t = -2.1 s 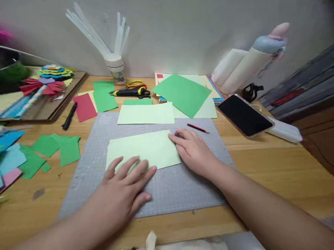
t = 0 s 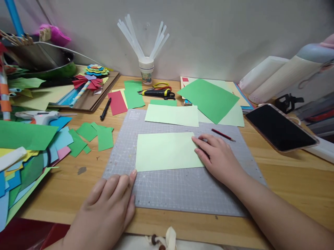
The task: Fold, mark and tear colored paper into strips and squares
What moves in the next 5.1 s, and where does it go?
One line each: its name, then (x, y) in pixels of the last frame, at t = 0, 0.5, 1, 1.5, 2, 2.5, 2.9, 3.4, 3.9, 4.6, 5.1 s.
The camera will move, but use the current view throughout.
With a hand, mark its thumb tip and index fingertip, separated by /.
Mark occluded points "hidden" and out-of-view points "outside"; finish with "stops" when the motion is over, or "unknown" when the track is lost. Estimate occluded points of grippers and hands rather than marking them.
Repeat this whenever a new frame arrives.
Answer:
light green paper sheet: (168, 151) (168, 150) (168, 150) (168, 151) (166, 150) (166, 150) (167, 150) (168, 151) (167, 150) (188, 192) (168, 166)
left hand: (131, 193)/(137, 173) (158, 180)/(169, 171) (144, 177)/(156, 173) (121, 178)/(133, 174) (144, 179)/(153, 173) (142, 178)/(151, 172) (142, 178)/(151, 172) (131, 179)/(133, 177) (157, 154)/(151, 138) (162, 209)/(172, 220) (143, 144)/(154, 136)
right hand: (198, 149)/(192, 139) (197, 149)/(192, 139) (197, 148)/(192, 139) (197, 149)/(192, 139) (169, 182)/(160, 174) (185, 178)/(175, 173) (211, 176)/(200, 171) (219, 174)/(208, 170) (183, 136)/(177, 130) (165, 140)/(164, 122) (190, 144)/(185, 138)

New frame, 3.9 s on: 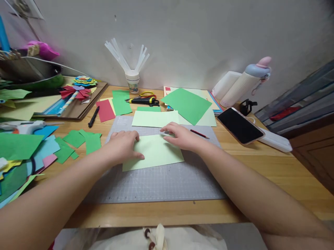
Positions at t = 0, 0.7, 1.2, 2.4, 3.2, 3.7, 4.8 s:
light green paper sheet: (152, 151) (168, 182) (153, 164) (154, 165) (154, 165) (154, 165) (133, 163)
left hand: (143, 154)/(138, 141) (144, 195)/(153, 205) (130, 145)/(140, 139) (143, 157)/(146, 143) (141, 162)/(143, 145) (138, 171)/(142, 153) (124, 156)/(127, 142)
right hand: (165, 137)/(160, 133) (149, 140)/(148, 126) (171, 143)/(167, 139) (179, 149)/(181, 136) (181, 163)/(183, 148) (182, 176)/(180, 161) (207, 172)/(203, 167)

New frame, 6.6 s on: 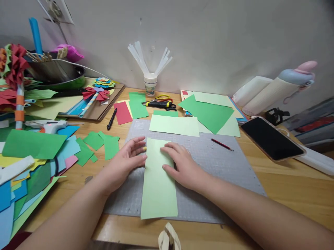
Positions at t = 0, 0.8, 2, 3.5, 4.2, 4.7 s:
light green paper sheet: (159, 177) (163, 185) (176, 170) (170, 167) stops
left hand: (148, 154)/(145, 138) (154, 159)/(143, 131) (166, 174)/(158, 186) (157, 154)/(156, 156) stops
right hand: (165, 166)/(160, 150) (185, 143)/(181, 161) (194, 169)/(187, 164) (172, 198)/(162, 193) stops

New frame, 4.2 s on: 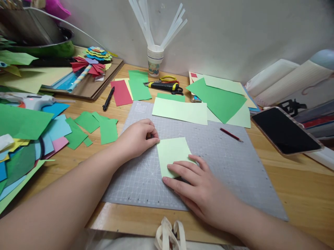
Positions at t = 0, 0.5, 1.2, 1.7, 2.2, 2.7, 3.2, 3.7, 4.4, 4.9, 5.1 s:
light green paper sheet: (174, 156) (173, 155) (174, 154) (174, 154) (175, 155) (176, 157) (174, 157) (179, 157) (169, 188) (170, 170) (169, 156)
left hand: (159, 139)/(157, 141) (160, 141)/(158, 140) (166, 149)/(160, 140) (165, 151)/(160, 139) (165, 152)/(160, 139) (165, 151)/(159, 138) (164, 150)/(160, 138) (173, 157)/(172, 136) (175, 162)/(166, 170) (166, 147)/(161, 155) (161, 136)/(156, 145)
right hand: (178, 187)/(165, 182) (179, 188)/(164, 183) (179, 190)/(163, 184) (180, 190)/(166, 188) (178, 192)/(164, 184) (201, 188)/(190, 180) (193, 177)/(182, 167) (188, 160)/(176, 143) (180, 164)/(181, 166) (197, 157)/(198, 159) (198, 144)/(199, 146)

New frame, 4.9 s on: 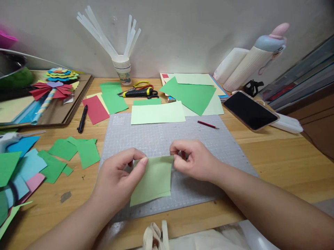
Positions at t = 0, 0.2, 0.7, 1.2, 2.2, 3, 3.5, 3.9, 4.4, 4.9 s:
light green paper sheet: (153, 179) (150, 166) (165, 197) (169, 174) (151, 151) (159, 158) (158, 159) (157, 159) (156, 160) (141, 160)
left hand: (144, 158)/(142, 167) (137, 149)/(135, 158) (153, 173)/(152, 180) (143, 167)/(139, 172) (137, 146)/(140, 143) (149, 156)/(154, 143) (149, 156)/(155, 142) (148, 154)/(151, 139) stops
right hand: (178, 158)/(178, 160) (175, 146)/(176, 148) (157, 173)/(164, 177) (168, 148)/(174, 153) (168, 150)/(162, 136) (181, 142)/(175, 137) (182, 144)/(175, 139) (184, 147)/(180, 134) (185, 149)/(181, 134) (188, 160)/(184, 139)

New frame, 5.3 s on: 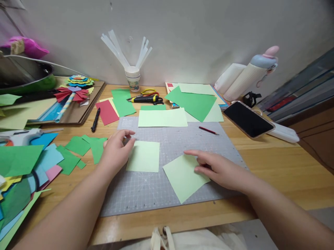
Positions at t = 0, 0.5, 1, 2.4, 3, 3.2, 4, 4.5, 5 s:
light green paper sheet: (144, 156) (147, 157) (147, 156) (154, 117) stops
light green paper square: (185, 177) (180, 179) (180, 179) (184, 180) (140, 129) stops
long light green paper strip: (162, 117) (162, 118) (165, 115) (196, 115) (180, 127) (183, 132) (203, 138) (191, 165) (171, 176)
left hand: (134, 139)/(135, 135) (145, 151)/(138, 147) (145, 146)/(141, 147) (183, 169)/(179, 158) (151, 129)/(140, 117) (161, 138)/(157, 136) (159, 137)/(156, 137) (158, 135)/(158, 136) (157, 136)/(154, 130)
right hand: (197, 168)/(183, 153) (181, 118)/(185, 111) (183, 115)/(184, 102) (214, 123)/(213, 118) (211, 129)/(205, 124) (210, 134)/(207, 129) (237, 141)/(241, 134) (226, 151)/(214, 132) (188, 183)/(177, 182)

